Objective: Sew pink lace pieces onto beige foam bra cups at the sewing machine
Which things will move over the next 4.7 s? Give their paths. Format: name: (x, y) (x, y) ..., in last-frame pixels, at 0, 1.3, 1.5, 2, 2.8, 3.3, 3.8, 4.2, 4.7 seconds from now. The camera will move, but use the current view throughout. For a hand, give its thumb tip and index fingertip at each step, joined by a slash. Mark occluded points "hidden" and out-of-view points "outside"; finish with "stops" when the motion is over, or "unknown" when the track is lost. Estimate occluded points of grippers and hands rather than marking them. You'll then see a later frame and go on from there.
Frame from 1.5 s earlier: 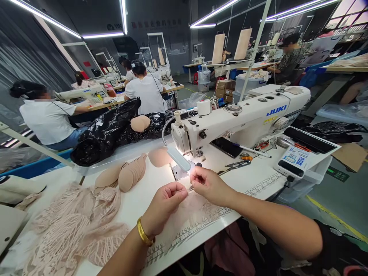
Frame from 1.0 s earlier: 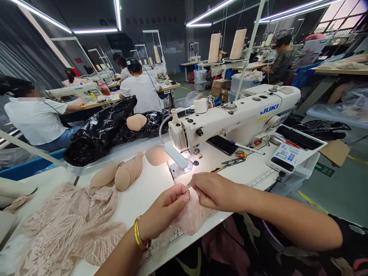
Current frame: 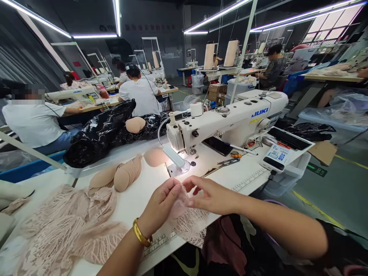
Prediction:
sheer pink lace piece: (187, 216) (189, 198) (189, 199) (186, 204) (192, 201) (190, 201) (194, 212) (184, 211) (194, 239)
left hand: (182, 183)/(181, 194) (180, 192)/(180, 198) (180, 192)/(180, 194) (177, 198)/(176, 199) (178, 197)/(177, 195) (172, 196)/(175, 195) (194, 210)/(197, 209) (183, 196)/(183, 207) outside
right hand: (188, 198)/(188, 187) (187, 173)/(188, 170) (190, 171)/(189, 172) (180, 198)/(185, 199) (204, 167)/(204, 177) (221, 164)/(222, 173) (220, 166)/(217, 177) (214, 164)/(208, 154) (190, 198)/(182, 203)

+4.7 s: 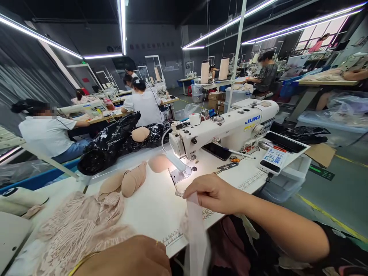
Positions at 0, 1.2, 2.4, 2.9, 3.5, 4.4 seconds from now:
sheer pink lace piece: (194, 230) (180, 214) (184, 212) (186, 207) (184, 203) (186, 204)
left hand: outside (189, 181)/(183, 188) (189, 182)/(185, 187) (184, 183)/(190, 186) (184, 179)/(188, 178) (185, 186)/(185, 191)
right hand: (191, 196)/(184, 200) (208, 184)/(208, 183) (192, 180)/(194, 181) (192, 177)/(193, 181) (195, 172)/(191, 176) (200, 180)/(200, 184)

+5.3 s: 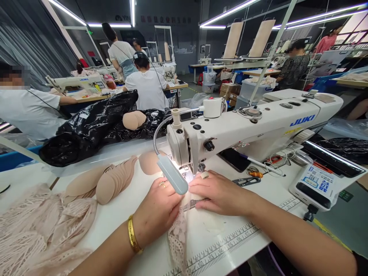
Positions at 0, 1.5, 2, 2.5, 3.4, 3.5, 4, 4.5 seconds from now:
sheer pink lace piece: (180, 226) (184, 223) (185, 223) (184, 217) (182, 211) (182, 211) (181, 209) (188, 210)
left hand: (178, 199)/(185, 203) (180, 200)/(187, 201) (182, 202)/(188, 204) (179, 195)/(187, 196) (178, 190)/(184, 195) (177, 190)/(183, 195) (176, 189)/(182, 194) (178, 190)/(169, 202)

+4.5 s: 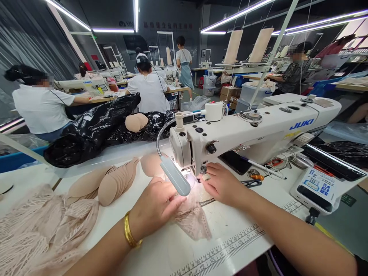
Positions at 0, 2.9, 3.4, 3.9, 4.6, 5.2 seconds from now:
sheer pink lace piece: (190, 212) (189, 202) (188, 200) (186, 199) (183, 198) (225, 255)
left hand: (180, 192)/(171, 204) (180, 206)/(191, 207) (178, 201)/(189, 206) (179, 196)/(185, 200) (181, 203)/(185, 207) (220, 243)/(212, 235)

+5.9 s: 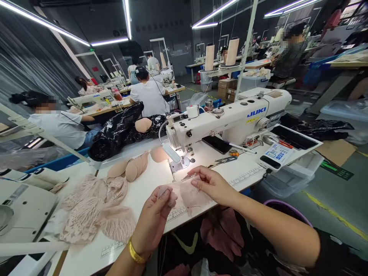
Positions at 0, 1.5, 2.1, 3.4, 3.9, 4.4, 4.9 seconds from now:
sheer pink lace piece: (189, 195) (178, 203) (184, 200) (184, 199) (185, 198) (190, 197) (188, 198)
left hand: (172, 190)/(171, 192) (167, 193)/(168, 190) (168, 188)/(169, 186) (182, 196)/(175, 187) (183, 195)/(176, 190) (185, 197)/(178, 194) (176, 190)/(175, 185)
right hand: (192, 181)/(188, 175) (182, 196)/(179, 193) (189, 183)/(189, 186) (187, 183)/(188, 187) (189, 182)/(188, 188) (195, 175)/(194, 183) (197, 179)/(198, 185)

